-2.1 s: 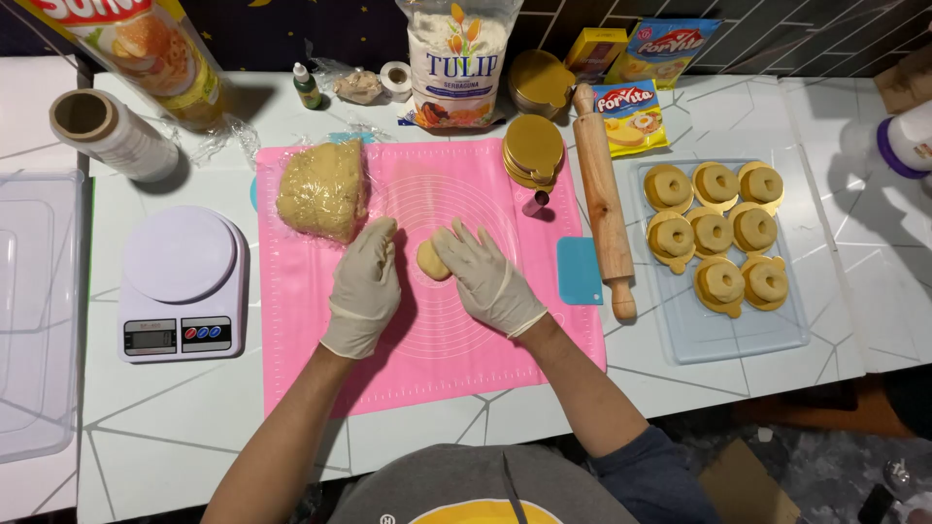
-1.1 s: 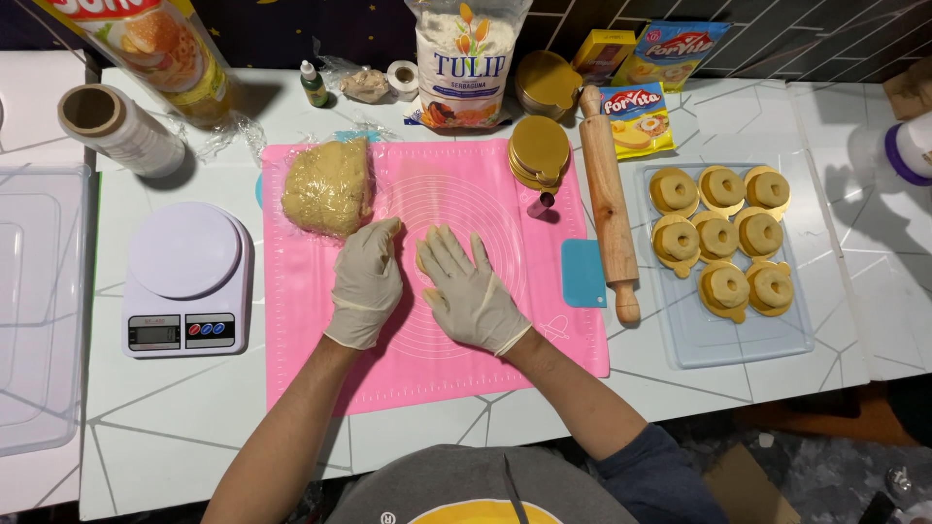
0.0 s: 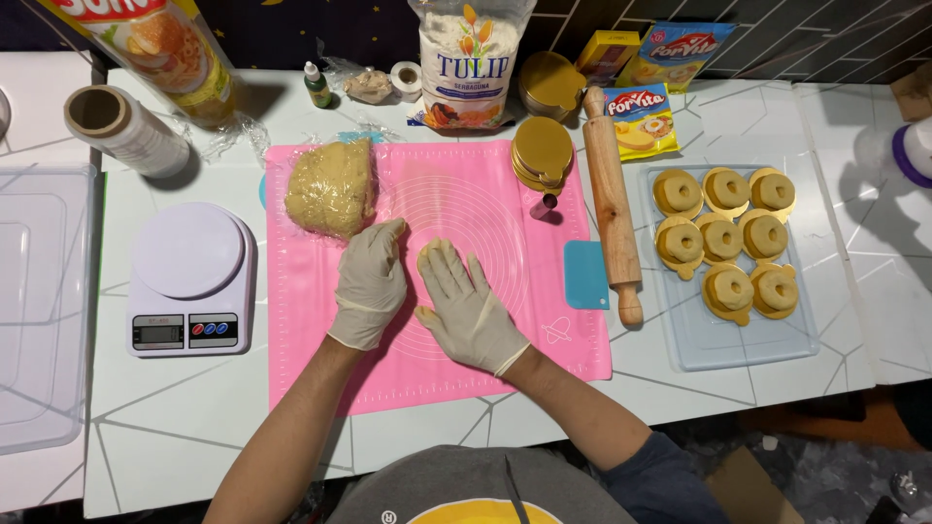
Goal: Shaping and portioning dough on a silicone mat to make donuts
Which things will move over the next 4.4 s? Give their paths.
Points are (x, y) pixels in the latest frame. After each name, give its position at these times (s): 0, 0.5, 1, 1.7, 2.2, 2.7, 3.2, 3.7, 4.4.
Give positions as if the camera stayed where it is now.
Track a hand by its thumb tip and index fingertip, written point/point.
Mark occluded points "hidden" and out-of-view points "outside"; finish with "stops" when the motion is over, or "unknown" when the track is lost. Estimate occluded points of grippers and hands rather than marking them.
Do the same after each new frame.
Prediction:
left hand: (394, 245)/(406, 222) (397, 245)/(410, 222) (476, 297)/(456, 246) (488, 318)/(463, 252) (487, 311)/(466, 252) (411, 262)/(419, 246) (405, 260)/(416, 240) (404, 253)/(414, 236) (413, 247)/(415, 237)
right hand: (419, 312)/(420, 260) (432, 298)/(431, 254) (499, 259)/(479, 225) (496, 259)/(474, 232) (494, 260)/(471, 232) (457, 279)/(440, 243) (445, 282)/(432, 243) (430, 287)/(421, 249) (429, 296)/(416, 258)

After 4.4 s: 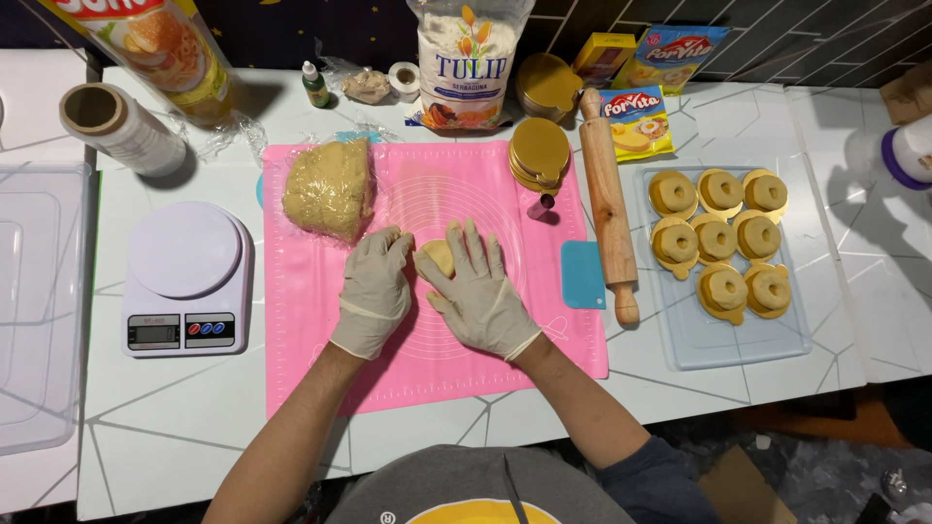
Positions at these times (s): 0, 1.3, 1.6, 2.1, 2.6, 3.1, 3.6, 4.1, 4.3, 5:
left hand: (412, 246)/(413, 235) (416, 245)/(414, 231) (430, 269)/(440, 233) (482, 318)/(459, 251) (482, 318)/(463, 253) (472, 290)/(454, 239) (440, 280)/(437, 235) (429, 268)/(416, 231) (424, 271)/(417, 235) (376, 265)/(390, 243)
right hand: (427, 295)/(414, 256) (431, 300)/(454, 243) (433, 298)/(459, 245) (488, 257)/(484, 227) (493, 261)/(480, 231) (501, 261)/(485, 229) (455, 277)/(454, 236) (444, 276)/(444, 234) (442, 270)/(443, 231) (420, 291)/(418, 250)

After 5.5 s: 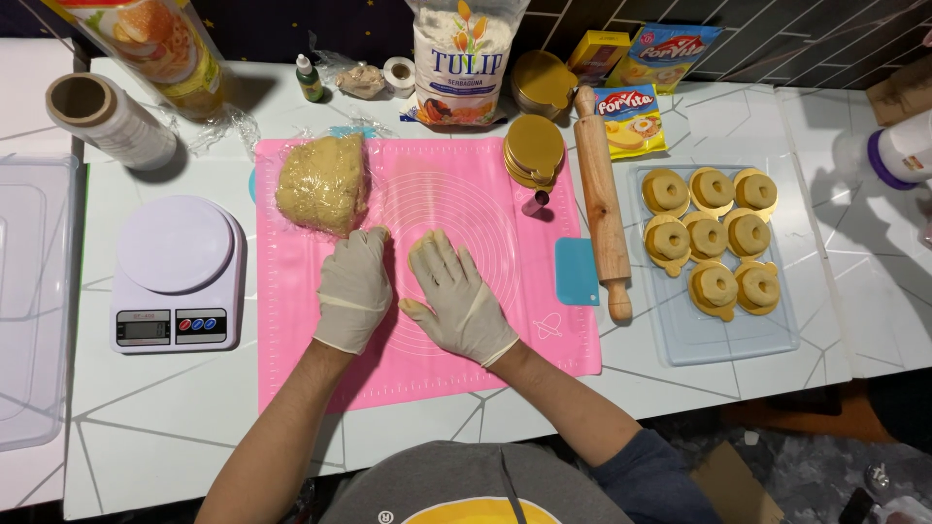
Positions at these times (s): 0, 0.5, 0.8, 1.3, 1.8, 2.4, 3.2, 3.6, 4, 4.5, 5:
left hand: (371, 264)/(385, 238) (374, 264)/(387, 236) (375, 263)/(386, 236) (373, 263)/(384, 237) (374, 265)/(386, 236) (395, 259)/(401, 228) (476, 309)/(452, 242) (479, 300)/(457, 241) (478, 299)/(458, 241) (407, 258)/(420, 230) (441, 278)/(442, 240)
right hand: (399, 306)/(409, 252) (417, 308)/(435, 251) (417, 301)/(437, 246) (400, 326)/(432, 260) (395, 339)/(417, 263) (454, 269)/(460, 236) (471, 256)/(467, 238) (470, 258)/(466, 240) (470, 258)/(463, 239) (429, 295)/(439, 245) (435, 283)/(444, 242)

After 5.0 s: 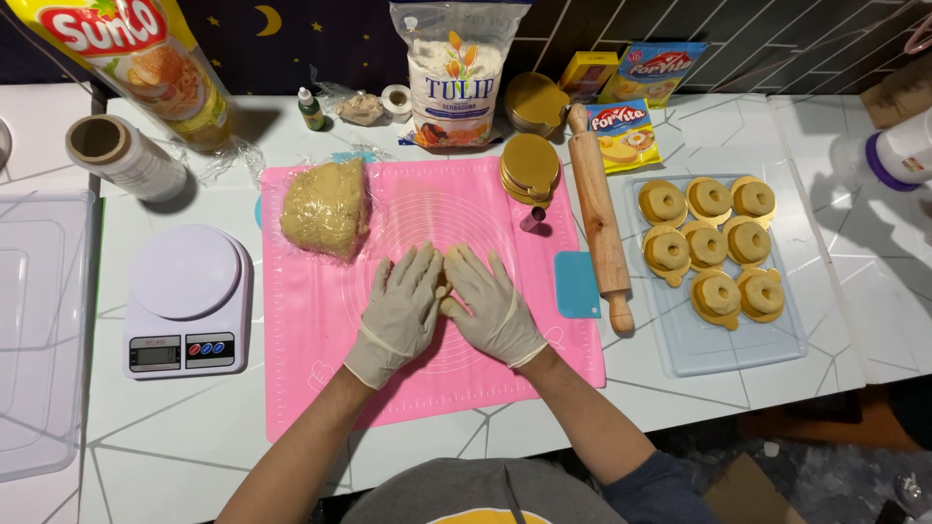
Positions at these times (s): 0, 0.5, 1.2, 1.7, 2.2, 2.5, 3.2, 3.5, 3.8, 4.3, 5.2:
left hand: (442, 295)/(442, 258) (425, 290)/(432, 254) (405, 284)/(424, 253) (393, 275)/(413, 249) (390, 275)/(411, 248) (391, 273)/(411, 249) (395, 275)/(407, 246) (394, 275)/(411, 243) (399, 281)/(416, 246) (449, 295)/(445, 254) (427, 287)/(433, 255)
right hand: (436, 300)/(443, 260) (449, 291)/(445, 250) (434, 326)/(440, 281) (416, 337)/(428, 289) (409, 336)/(416, 276) (413, 321)/(412, 269) (405, 326)/(402, 278) (416, 301)/(416, 257) (425, 289)/(428, 249) (470, 275)/(464, 241) (430, 316)/(451, 259)

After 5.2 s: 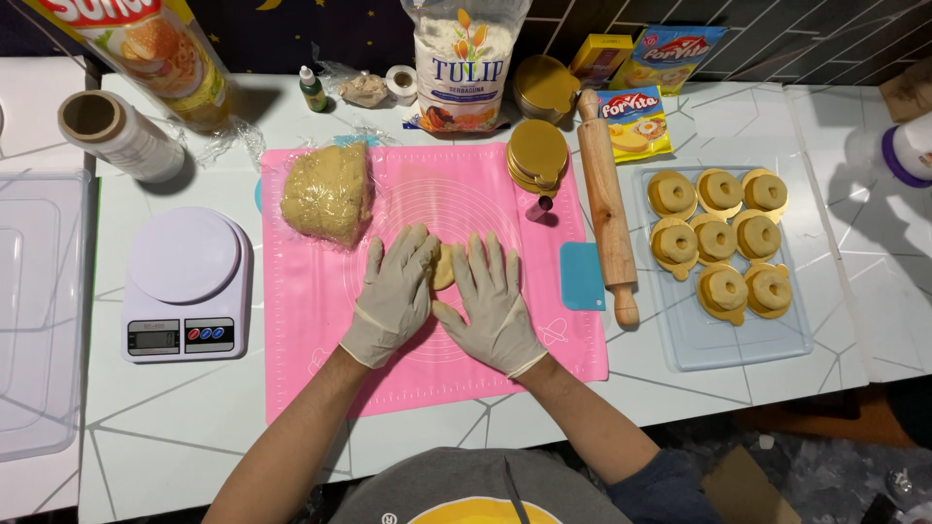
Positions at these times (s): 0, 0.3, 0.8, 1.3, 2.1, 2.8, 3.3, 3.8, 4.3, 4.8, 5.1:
left hand: (429, 275)/(436, 242) (426, 273)/(434, 243) (425, 268)/(436, 240) (391, 251)/(405, 228) (367, 245)/(383, 223) (370, 247)/(387, 226) (444, 280)/(428, 241) (446, 281)/(440, 241) (425, 264)/(423, 231) (406, 253)/(408, 225) (401, 251)/(405, 227)
right hand: (432, 305)/(455, 247) (426, 315)/(456, 259) (416, 323)/(447, 274) (414, 320)/(437, 284) (406, 326)/(415, 271) (410, 299)/(419, 249) (469, 266)/(464, 228) (468, 265)/(464, 231) (445, 295)/(457, 245) (423, 319)/(451, 264) (411, 330)/(438, 275)

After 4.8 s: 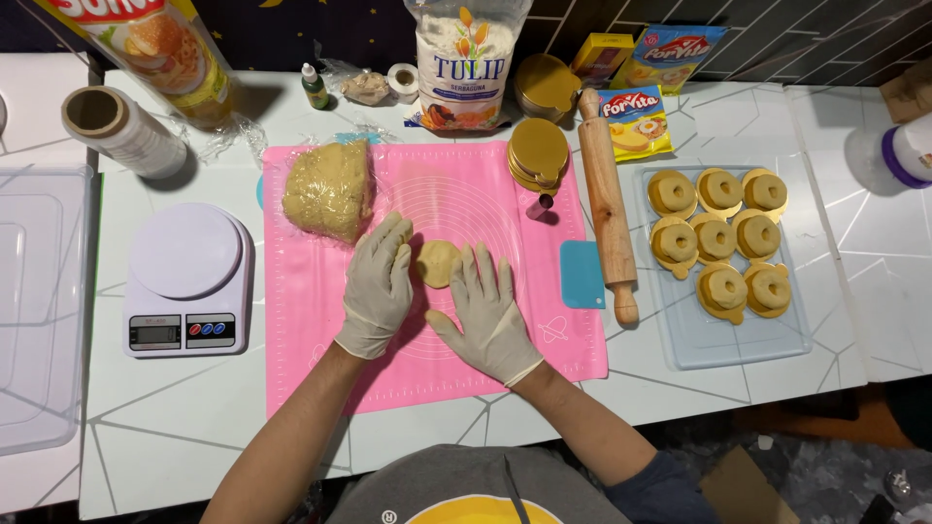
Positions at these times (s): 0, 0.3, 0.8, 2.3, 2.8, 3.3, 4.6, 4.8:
small metal cone cutter: (542, 207) (542, 207) (542, 207) (442, 259) (442, 257) (443, 258) hidden hidden
left hand: (408, 250)/(409, 222) (402, 248)/(406, 224) (417, 253)/(415, 225) (397, 258)/(421, 241) (397, 259)/(431, 236) (416, 263)/(443, 248) (425, 271)/(436, 269) (425, 271)/(439, 269)
right hand: (423, 316)/(452, 261) (412, 327)/(439, 272) (443, 278)/(449, 245) (438, 266)/(437, 254) (467, 250)/(461, 235) (451, 260)/(440, 247) (460, 264)/(444, 248) (461, 262)/(443, 245)

